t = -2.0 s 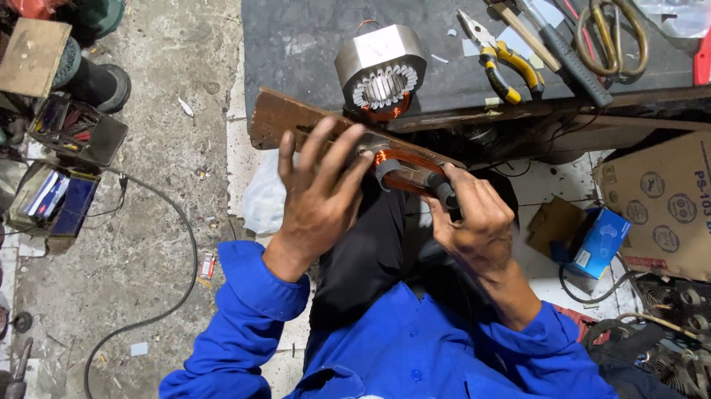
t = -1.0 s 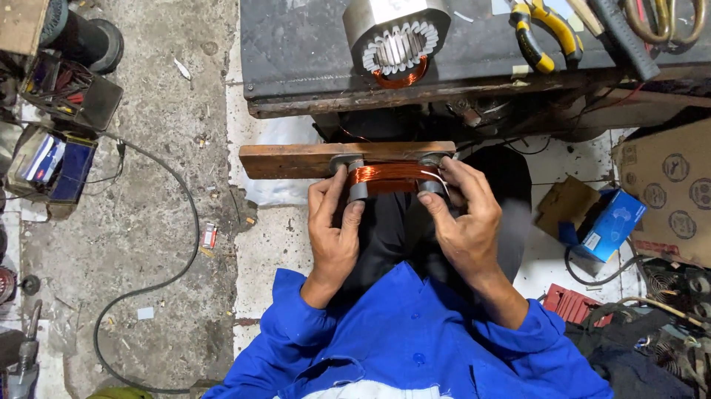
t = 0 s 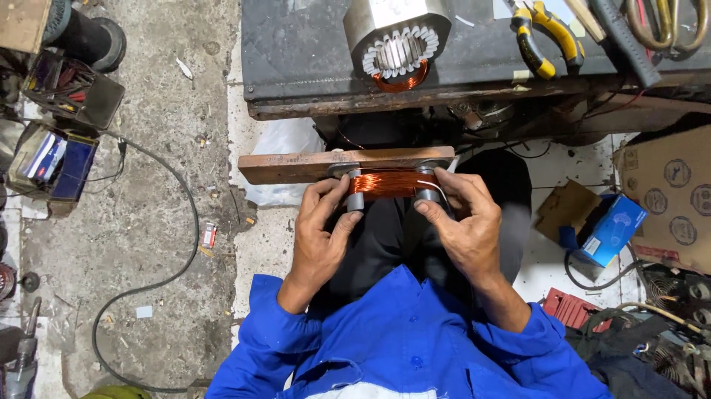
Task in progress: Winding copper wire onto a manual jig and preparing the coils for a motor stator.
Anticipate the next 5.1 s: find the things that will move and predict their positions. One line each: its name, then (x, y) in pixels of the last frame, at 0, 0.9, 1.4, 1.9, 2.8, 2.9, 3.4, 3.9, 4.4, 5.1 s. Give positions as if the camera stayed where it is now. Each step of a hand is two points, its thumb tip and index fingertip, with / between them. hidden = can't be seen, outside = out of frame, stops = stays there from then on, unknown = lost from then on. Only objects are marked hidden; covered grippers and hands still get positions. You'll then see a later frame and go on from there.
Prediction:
wooden winding jig with two pegs: (347, 164) (345, 167) (346, 158) (345, 158) (340, 151) (339, 149) (339, 150) (339, 158) (288, 200) (273, 176)
copper wire coil: (394, 183) (394, 186) (391, 187) (394, 190) (387, 185) (387, 184) (386, 179) (395, 169) (468, 183) (441, 204)
left hand: (357, 210)/(345, 172) (360, 210)/(348, 182) (372, 200)/(346, 176) (360, 196)/(348, 184) (359, 177)/(362, 156) (358, 176)/(362, 154) (359, 175)/(365, 153) (375, 199)/(366, 141) (291, 208)/(279, 185) (274, 184)/(259, 182)
right hand: (417, 202)/(438, 172) (415, 199)/(436, 174) (408, 194)/(435, 177) (409, 195)/(433, 180) (397, 181)/(395, 163) (398, 174)/(393, 164) (398, 166)/(394, 158) (415, 156)/(407, 149) (491, 195)/(468, 151) (472, 193)/(447, 172)

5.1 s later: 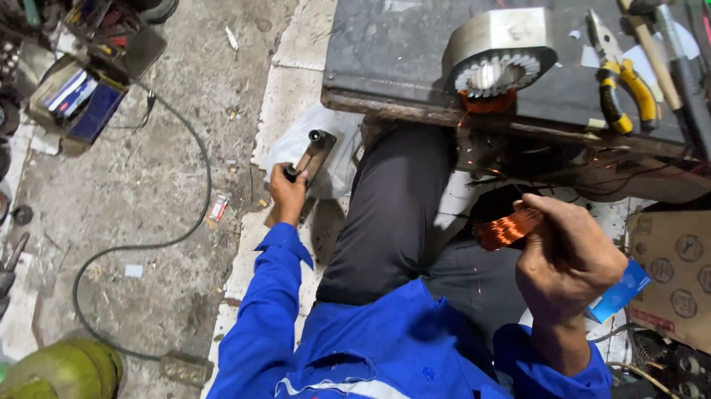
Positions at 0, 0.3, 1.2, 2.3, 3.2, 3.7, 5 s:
wooden winding jig with two pegs: (304, 164) (321, 170) hidden hidden hidden hidden hidden
copper wire coil: (511, 228) (501, 218) (517, 199) (508, 149) (496, 155) (492, 182) (511, 128)
left hand: (304, 172)/(290, 167) (317, 176)/(309, 173) (496, 191)/(506, 182) (486, 172)/(499, 140) (486, 181)/(462, 192) (473, 189)/(449, 201) (486, 105)/(473, 156)
right hand: (545, 224)/(528, 199) (542, 208)/(528, 195) (570, 203)/(539, 177) (545, 148)/(532, 133) (521, 170)/(518, 142) (483, 139)/(446, 145) (542, 125)/(533, 118)

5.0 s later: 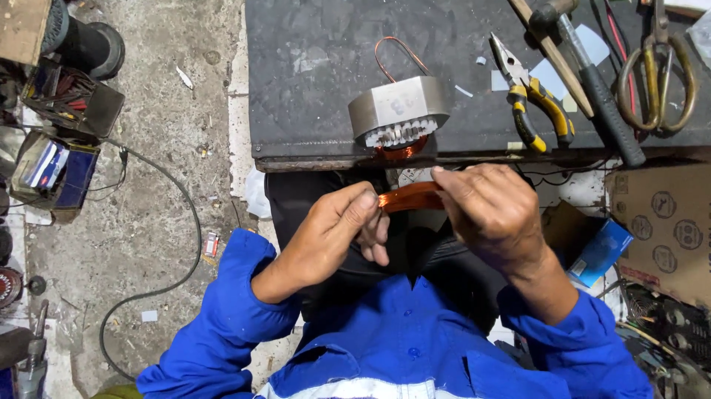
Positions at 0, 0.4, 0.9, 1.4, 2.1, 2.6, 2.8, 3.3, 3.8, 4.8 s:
copper wire coil: (411, 198) (408, 199) (406, 214) (402, 220) (418, 194) (422, 188) (429, 179) (487, 182) (483, 181) (467, 188)
left hand: (376, 193)/(377, 235) (365, 183)/(365, 235) (380, 208)/(360, 248) (399, 212)/(374, 249) (371, 162)/(354, 209) (369, 158)/(350, 204) (374, 157)/(365, 204) (415, 163)/(412, 217) (405, 171)/(396, 223) (403, 184)/(382, 243)
right hand: (443, 185)/(436, 177) (448, 184)/(441, 176) (444, 203)/(440, 204) (424, 228)/(408, 212) (455, 232)/(462, 171) (495, 173)/(497, 157) (475, 208)/(480, 186) (451, 199)/(451, 204) (451, 205)/(452, 202) (481, 205)/(505, 172)

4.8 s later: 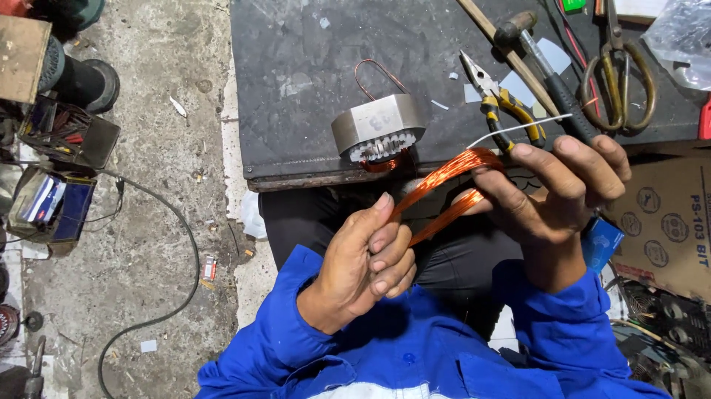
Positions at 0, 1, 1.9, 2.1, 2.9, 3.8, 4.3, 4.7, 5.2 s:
copper wire coil: (444, 194) (436, 216) (434, 198) (431, 200) (425, 201) (427, 191) (440, 184) (429, 182) (417, 178)
steel motor stator: (378, 130) (378, 130) (378, 130) (378, 130) (378, 130) (378, 130) (387, 130) (360, 137) (348, 143)
left hand: (385, 194)/(369, 252) (404, 217)/(384, 265) (400, 189)/(397, 242) (399, 190)/(395, 241) (387, 202)/(389, 240) (347, 178)/(371, 174) (419, 102)/(406, 104) (336, 120)/(349, 107) (309, 138)/(329, 117)
right hand: (459, 209)/(478, 177) (455, 205)/(450, 194) (415, 220)/(415, 212) (414, 213)/(412, 216) (403, 218)/(405, 215) (420, 205)/(425, 202) (426, 198)/(433, 191) (418, 196)/(427, 192) (412, 191)/(417, 188)

